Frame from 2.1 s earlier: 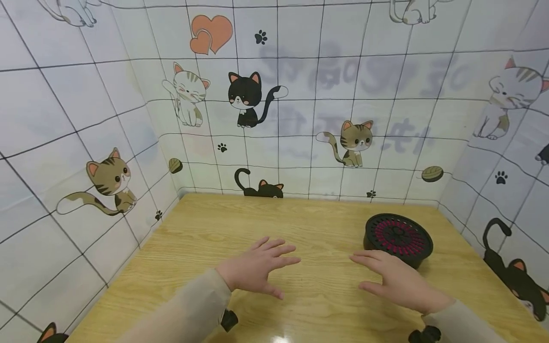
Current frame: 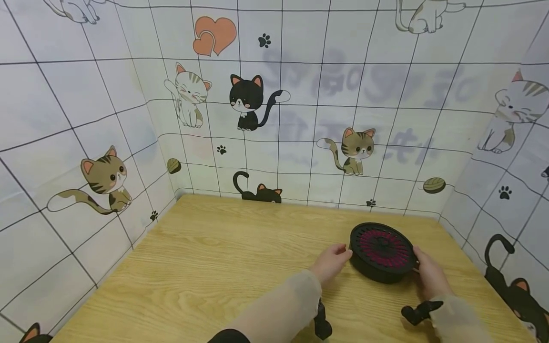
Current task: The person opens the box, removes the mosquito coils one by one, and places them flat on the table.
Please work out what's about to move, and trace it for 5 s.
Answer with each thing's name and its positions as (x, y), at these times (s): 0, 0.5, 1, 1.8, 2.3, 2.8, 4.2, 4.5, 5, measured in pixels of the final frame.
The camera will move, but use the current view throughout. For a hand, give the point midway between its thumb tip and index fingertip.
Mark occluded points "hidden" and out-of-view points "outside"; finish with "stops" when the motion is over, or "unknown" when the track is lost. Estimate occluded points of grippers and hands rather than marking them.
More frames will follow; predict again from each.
round black mosquito coil box: (382, 256) (357, 254) (330, 249) (299, 246) (296, 248) stops
black slotted round lid: (383, 246) (358, 243) (330, 239) (299, 236) (297, 237) stops
left hand: (353, 248) (332, 238) (308, 235) (278, 232) (275, 234) (274, 236) (302, 232) stops
right hand: (415, 245) (388, 241) (361, 238) (331, 236) (329, 238) (329, 239) (323, 248) unknown

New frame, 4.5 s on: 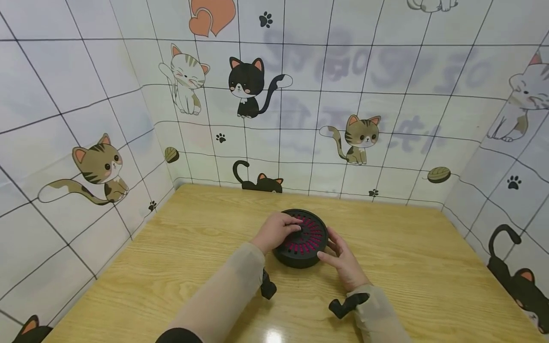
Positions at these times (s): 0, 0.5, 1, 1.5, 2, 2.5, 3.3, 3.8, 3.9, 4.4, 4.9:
black slotted round lid: (301, 233) (301, 233) (300, 231) (290, 221) (253, 214) (237, 228) (231, 233) stops
left hand: (306, 226) (306, 227) (305, 226) (291, 214) (256, 208) (241, 220) (235, 227) (244, 214) (251, 215) (273, 226) (282, 234)

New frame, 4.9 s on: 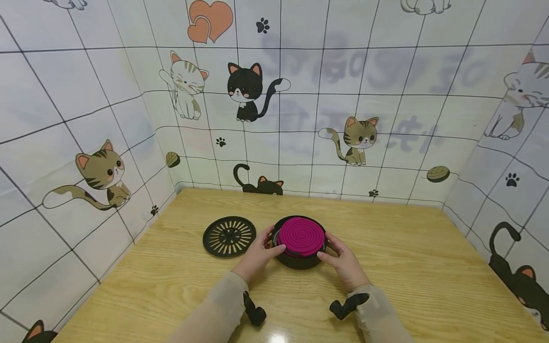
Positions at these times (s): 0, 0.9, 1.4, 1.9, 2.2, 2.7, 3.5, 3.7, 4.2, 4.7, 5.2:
right hand: (323, 242) (328, 239) (324, 220) (318, 224) stops

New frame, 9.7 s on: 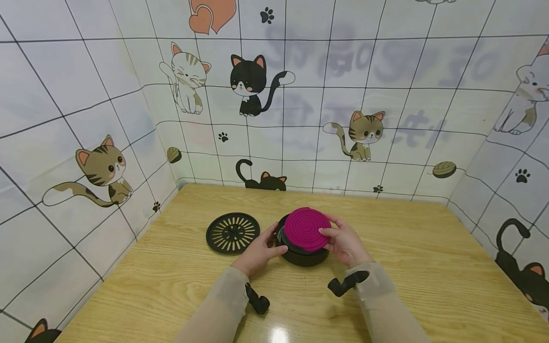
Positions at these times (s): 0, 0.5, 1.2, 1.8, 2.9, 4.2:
magenta mosquito coil: (307, 229) (326, 215) (348, 211) (349, 222) stops
right hand: (324, 222) (343, 212) (363, 210) (367, 223) stops

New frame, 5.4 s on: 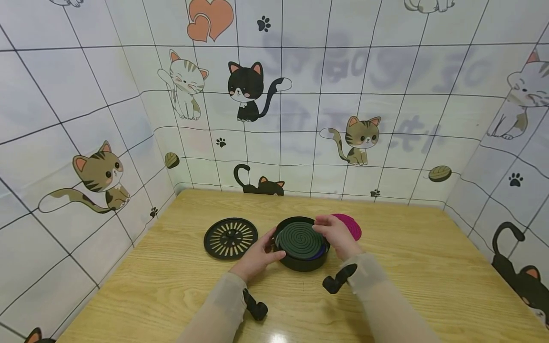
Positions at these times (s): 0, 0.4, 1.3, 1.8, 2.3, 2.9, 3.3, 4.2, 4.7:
dark green mosquito coil: (299, 239) (299, 239) (298, 241) (297, 241) (297, 238) (298, 238) (298, 237) (298, 237) (305, 229)

